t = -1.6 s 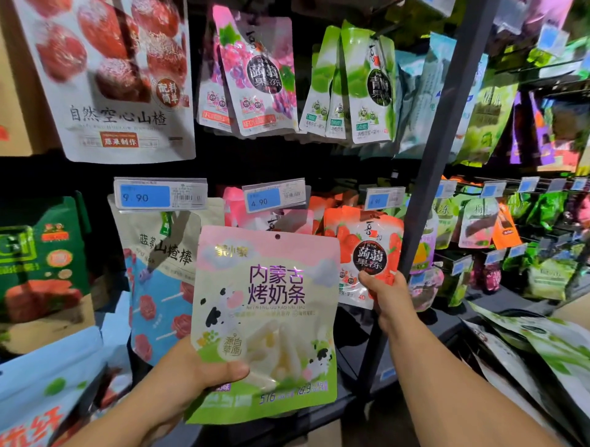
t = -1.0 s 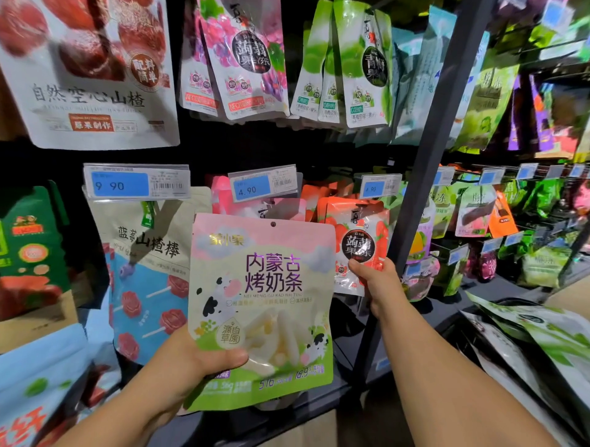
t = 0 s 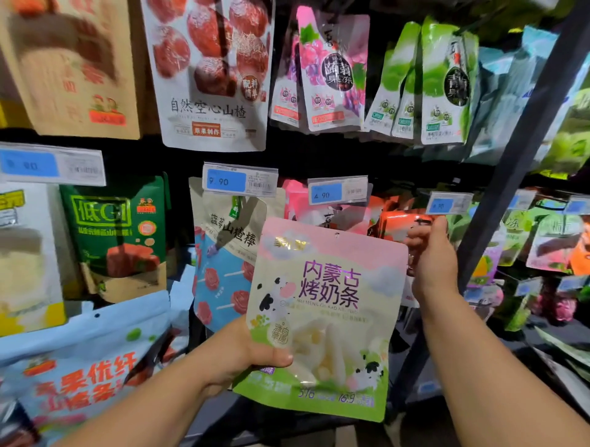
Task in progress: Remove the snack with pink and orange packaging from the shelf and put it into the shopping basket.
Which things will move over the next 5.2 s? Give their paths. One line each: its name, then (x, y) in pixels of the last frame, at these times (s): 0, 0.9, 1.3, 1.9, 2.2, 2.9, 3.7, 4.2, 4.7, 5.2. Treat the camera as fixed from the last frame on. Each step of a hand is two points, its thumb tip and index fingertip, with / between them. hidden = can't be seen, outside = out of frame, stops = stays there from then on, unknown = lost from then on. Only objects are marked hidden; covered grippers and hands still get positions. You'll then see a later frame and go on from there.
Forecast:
pink and green milk stick snack bag: (323, 316) (254, 238) (160, 190) outside outside outside outside outside outside outside
left hand: (292, 366)/(297, 324) (241, 313)/(241, 265) (164, 262)/(166, 234) outside outside outside outside outside outside outside
right hand: (439, 217)/(409, 234) (313, 231)/(305, 220) (224, 244)/(228, 222) (16, 180)/(76, 164) outside outside outside outside outside outside

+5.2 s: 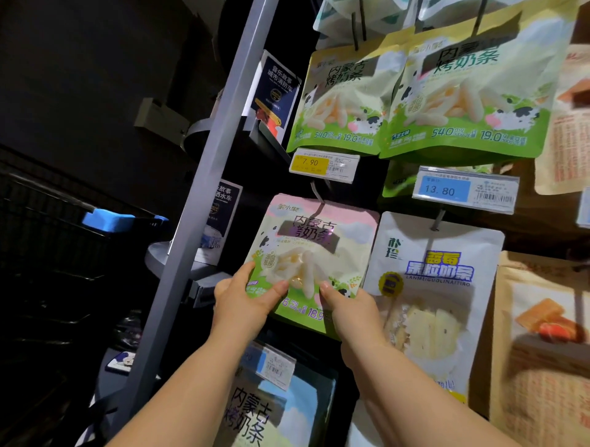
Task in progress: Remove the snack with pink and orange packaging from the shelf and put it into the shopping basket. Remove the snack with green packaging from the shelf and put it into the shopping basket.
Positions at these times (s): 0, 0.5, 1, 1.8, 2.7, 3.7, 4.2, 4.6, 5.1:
left hand: (286, 280)/(254, 256) (293, 293)/(262, 274) (403, 349)/(364, 320) unknown
right hand: (321, 283)/(319, 290) (339, 294)/(333, 313) (468, 370)/(466, 387) unknown

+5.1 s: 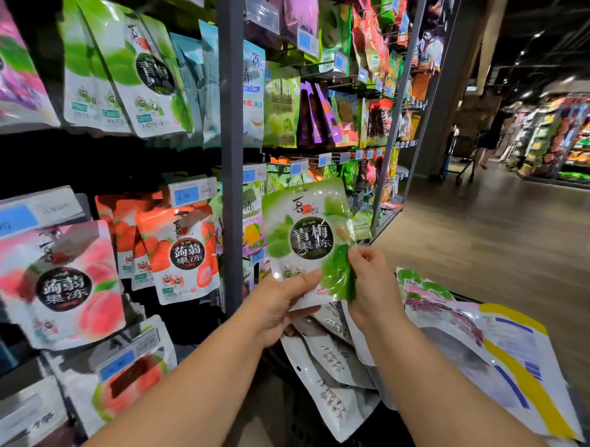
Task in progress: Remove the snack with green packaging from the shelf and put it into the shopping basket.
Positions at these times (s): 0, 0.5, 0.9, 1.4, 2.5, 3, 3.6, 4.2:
green plum jelly pouch: (311, 242) (264, 255) (248, 262) (249, 262) (255, 260) (215, 256) (62, 191) (24, 125)
green plum jelly pouch: (324, 275) (324, 275) (327, 270) (342, 251) (363, 282) (347, 253) (191, 151) (162, 89)
left hand: (322, 277)/(322, 272) (277, 287)/(275, 272) (261, 291)/(259, 281) (263, 291)/(259, 277) (270, 297)/(263, 284) (235, 297)/(223, 276) (98, 251)/(91, 220) (65, 180)/(62, 165)
right hand: (350, 248)/(348, 252) (337, 250)/(342, 254) (334, 288)/(328, 275) (369, 223)/(365, 238) (346, 308)/(352, 290) (326, 278)/(328, 265) (222, 213)/(230, 195) (185, 135)/(190, 131)

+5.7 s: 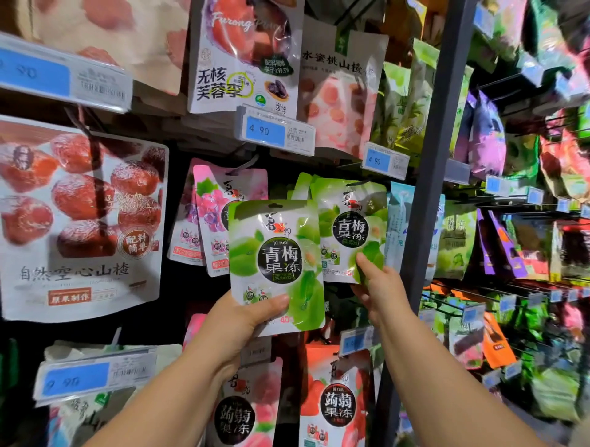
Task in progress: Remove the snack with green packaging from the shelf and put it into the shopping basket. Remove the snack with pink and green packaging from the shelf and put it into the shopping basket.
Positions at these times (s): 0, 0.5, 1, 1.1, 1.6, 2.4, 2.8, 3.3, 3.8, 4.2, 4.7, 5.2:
green plum jelly pouch: (277, 264) (308, 254) (338, 251) (345, 250) (366, 230) (348, 228) (336, 228) (334, 226) (337, 239) stops
green plum jelly pouch: (349, 230) (370, 187) (370, 187) (370, 187) (370, 187) hidden hidden hidden hidden hidden hidden hidden
left hand: (289, 304)/(283, 277) (318, 290)/(313, 267) (340, 266)/(342, 259) (345, 265)/(349, 260) (370, 254)/(351, 237) (352, 246)/(327, 206) (338, 243)/(317, 209) (330, 248)/(307, 217) (349, 291)/(317, 257) outside outside outside
right hand: (355, 250)/(360, 258) (355, 261)/(342, 256) (357, 273)/(368, 248) (365, 272)/(382, 247) (379, 252)/(400, 236) (363, 249)/(369, 227) (354, 244)/(360, 230) (350, 255)/(359, 233) (377, 287)/(377, 265) outside/(519, 426) outside outside

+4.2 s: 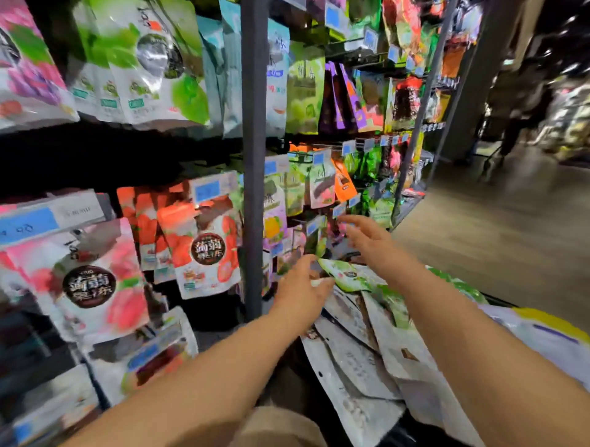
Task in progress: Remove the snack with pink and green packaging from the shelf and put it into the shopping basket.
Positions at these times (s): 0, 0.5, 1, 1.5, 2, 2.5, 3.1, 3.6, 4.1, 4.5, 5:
pink and purple grape jelly pouch: hidden (501, 326) (501, 326) (501, 326) (473, 320) (459, 300) (365, 261) (360, 288) (298, 288) (288, 287) (287, 291)
left hand: (331, 273)/(317, 254) (359, 310)/(349, 297) (359, 317)/(351, 307) (360, 320)/(351, 307) (357, 321)/(348, 309) (359, 317)/(352, 306) (345, 273)/(337, 266) (338, 305)/(338, 291) (295, 300)/(293, 291) (292, 299)/(286, 287) (289, 302)/(286, 291)
right hand: (345, 223)/(337, 217) (413, 297)/(411, 295) (442, 329)/(455, 309) (423, 339)/(450, 309) (431, 327)/(430, 319) (492, 283)/(489, 299) (406, 272)/(398, 276) (397, 287)/(397, 291) (354, 297)/(357, 284) (341, 295)/(344, 285) (339, 299)/(346, 282)

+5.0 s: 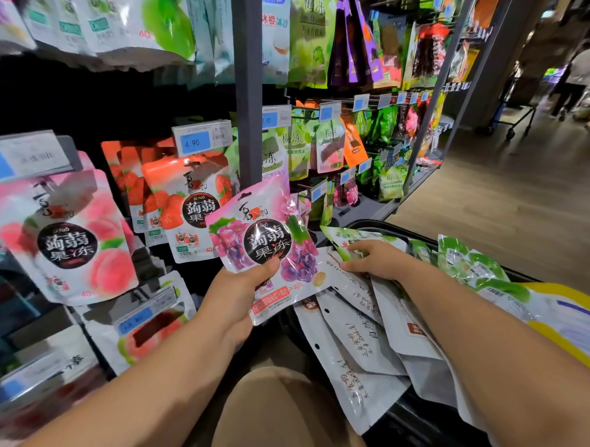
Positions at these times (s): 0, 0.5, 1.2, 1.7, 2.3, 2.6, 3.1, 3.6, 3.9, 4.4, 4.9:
pink and purple grape jelly pouch: (268, 247) (269, 247) (249, 244) (239, 253) (227, 254) (203, 256) (127, 276) (25, 251) outside outside outside
green plum jelly pouch: (355, 241) (354, 239) (361, 214) (371, 243) (368, 242) (306, 236) (168, 260) (83, 224) (63, 130) outside outside
left hand: (280, 265)/(277, 253) (282, 263)/(277, 252) (265, 261)/(260, 249) (258, 272)/(251, 256) (248, 272)/(237, 254) (227, 280)/(219, 258) (177, 292)/(177, 269) (118, 266)/(114, 243) (94, 201)/(87, 188) (48, 97)/(28, 72) (16, 62)/outside
right hand: (337, 263)/(346, 246) (355, 243)/(358, 252) (397, 174)/(396, 198) (395, 197)/(404, 196) (352, 287)/(356, 249) (318, 286)/(310, 239) (229, 302)/(233, 255) (149, 290)/(193, 214) (160, 201)/(183, 154) (184, 60)/(215, 18) (161, 5)/outside

